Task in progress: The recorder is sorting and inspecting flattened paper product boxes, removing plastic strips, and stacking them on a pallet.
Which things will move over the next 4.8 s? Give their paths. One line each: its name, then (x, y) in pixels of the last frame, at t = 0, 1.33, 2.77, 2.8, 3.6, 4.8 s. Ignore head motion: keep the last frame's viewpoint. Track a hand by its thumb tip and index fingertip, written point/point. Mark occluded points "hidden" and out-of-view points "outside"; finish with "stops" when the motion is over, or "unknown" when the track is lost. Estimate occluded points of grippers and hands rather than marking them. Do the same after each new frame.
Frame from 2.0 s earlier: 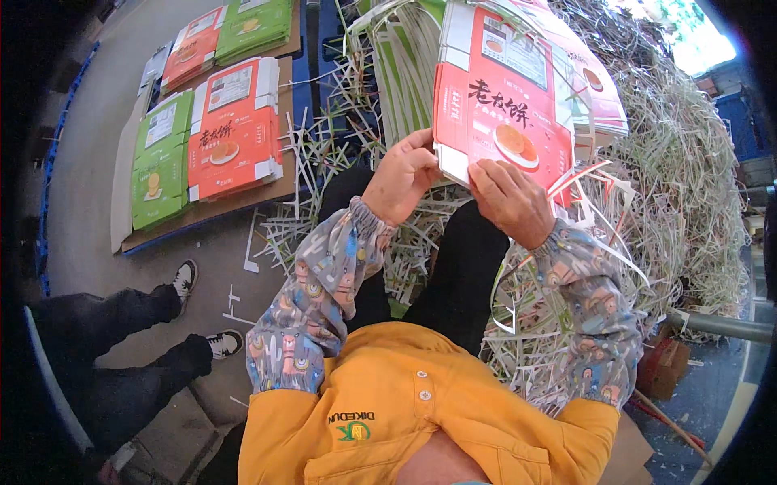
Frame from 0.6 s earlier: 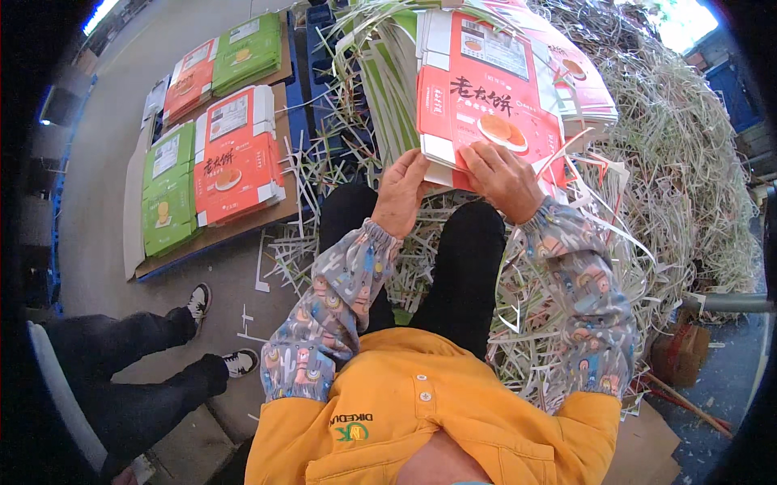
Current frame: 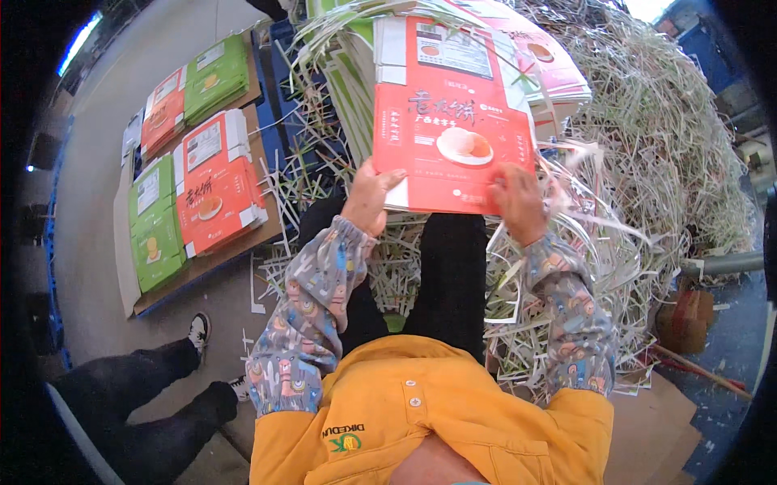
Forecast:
stack of red flattened boxes: (452, 107) (421, 121) (396, 114) (399, 113) (400, 106) (400, 101)
white and red trim strips: (573, 176) (561, 222) (580, 195) (592, 196) stops
left hand: (403, 169)/(403, 153) (409, 200)/(394, 186) (335, 178)/(331, 166) (335, 178)/(331, 166) (316, 167)/(321, 157) (312, 157)/(316, 149)
right hand: (492, 188)/(505, 169) (474, 216)/(487, 204) (511, 169)/(515, 159) (496, 179)/(494, 172) (581, 188)/(585, 186) (549, 187)/(555, 189)

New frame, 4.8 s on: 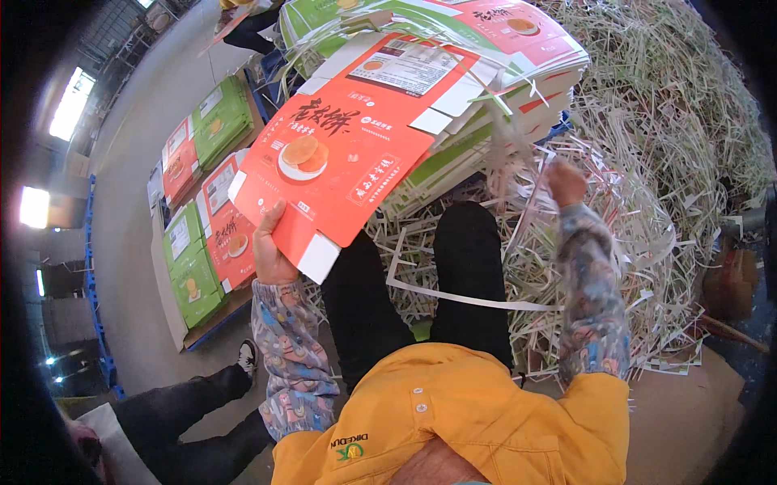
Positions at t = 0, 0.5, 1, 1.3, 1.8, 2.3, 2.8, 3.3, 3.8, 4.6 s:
stack of red flattened boxes: (348, 127) (343, 132) (327, 167) (329, 186) (324, 190) (310, 229) (353, 152) (379, 133) (341, 153) (376, 149)
bundle of white and green trim strips: (395, 24) (395, 24) (393, 38) (405, 26) (361, 41) stops
left hand: (277, 204)/(286, 192) (274, 209)/(284, 197) (256, 254)/(257, 236) (256, 274)/(254, 252) (268, 276)/(262, 257) (268, 329)/(254, 302) (270, 252)/(259, 235) (299, 246)/(288, 230) (212, 214)/(194, 169) (317, 250)/(279, 201)
right hand: (548, 168)/(555, 167) (488, 121)/(518, 88) (514, 77)/(515, 70) (551, 66)/(550, 46) (473, 171)/(468, 176) (415, 225)/(419, 203) (518, 157)/(503, 127) (583, 116)/(576, 78) (546, 110)/(542, 71) (542, 92)/(546, 62)

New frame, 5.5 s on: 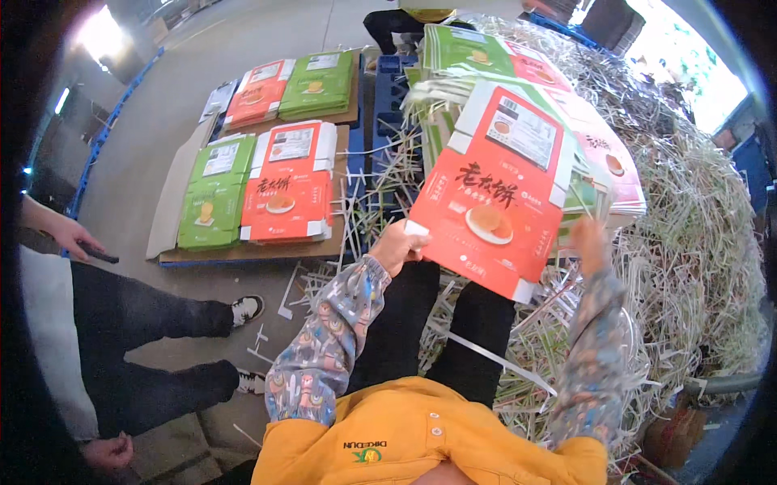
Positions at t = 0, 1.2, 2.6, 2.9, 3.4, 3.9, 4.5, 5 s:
stack of red flattened boxes: (495, 188) (481, 190) (480, 209) (476, 218) (404, 121) (295, 150) (294, 150) (304, 148)
left hand: (418, 239)/(415, 231) (448, 252)/(437, 237) (420, 325)/(416, 306) (416, 339)/(413, 324) (377, 263)/(358, 241) (298, 203)/(291, 202) (298, 198)/(292, 199) (338, 248)/(334, 249)
right hand: (577, 211)/(570, 214) (517, 284)/(500, 274) (566, 194)/(557, 190) (555, 188)/(545, 182) (516, 66)/(495, 67) (523, 179)/(515, 182) (546, 227)/(541, 230) (564, 236)/(559, 237)

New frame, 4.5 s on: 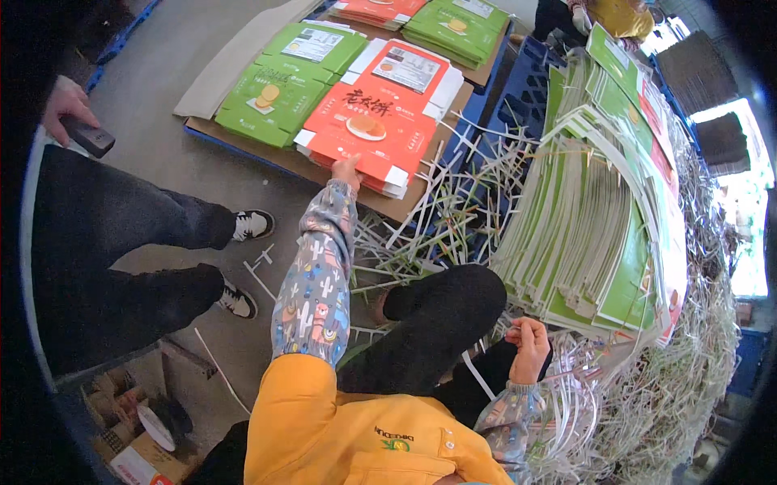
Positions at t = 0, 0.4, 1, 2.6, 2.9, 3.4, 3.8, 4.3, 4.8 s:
bundle of white and green trim strips: (613, 152) (613, 152) (613, 152) outside hidden hidden hidden hidden hidden
left hand: (360, 154)/(356, 150) (371, 213)/(366, 213) (494, 306)/(499, 300) (509, 300)/(513, 291) (505, 316)/(506, 312) (507, 319)/(507, 315) stops
right hand: (529, 324)/(524, 322) (541, 341)/(537, 337) (654, 321)/(667, 329) outside (614, 382)/(611, 376) (604, 305)/(597, 308) (605, 305)/(598, 309) (608, 305)/(604, 303) (609, 301)/(605, 296)

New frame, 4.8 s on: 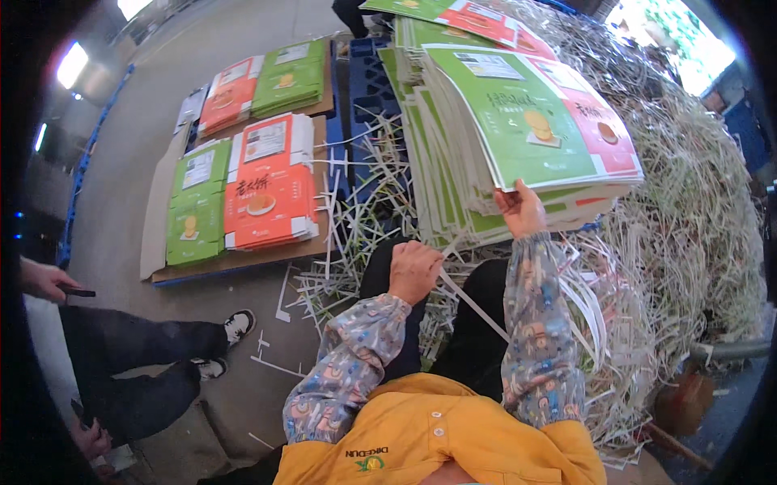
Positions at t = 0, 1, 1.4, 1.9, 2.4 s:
green and red printed sheets: (552, 112) (554, 108) (548, 142) (542, 148) (549, 150)
left hand: (439, 262)/(439, 260) (440, 263)/(439, 261) (427, 252)/(427, 246) (399, 106)/(384, 94) (370, 111)/(375, 107)
right hand: (522, 180)/(514, 180) (526, 143)/(520, 148) (540, 254)/(541, 244) (549, 297)/(531, 286) (558, 300)/(542, 289)

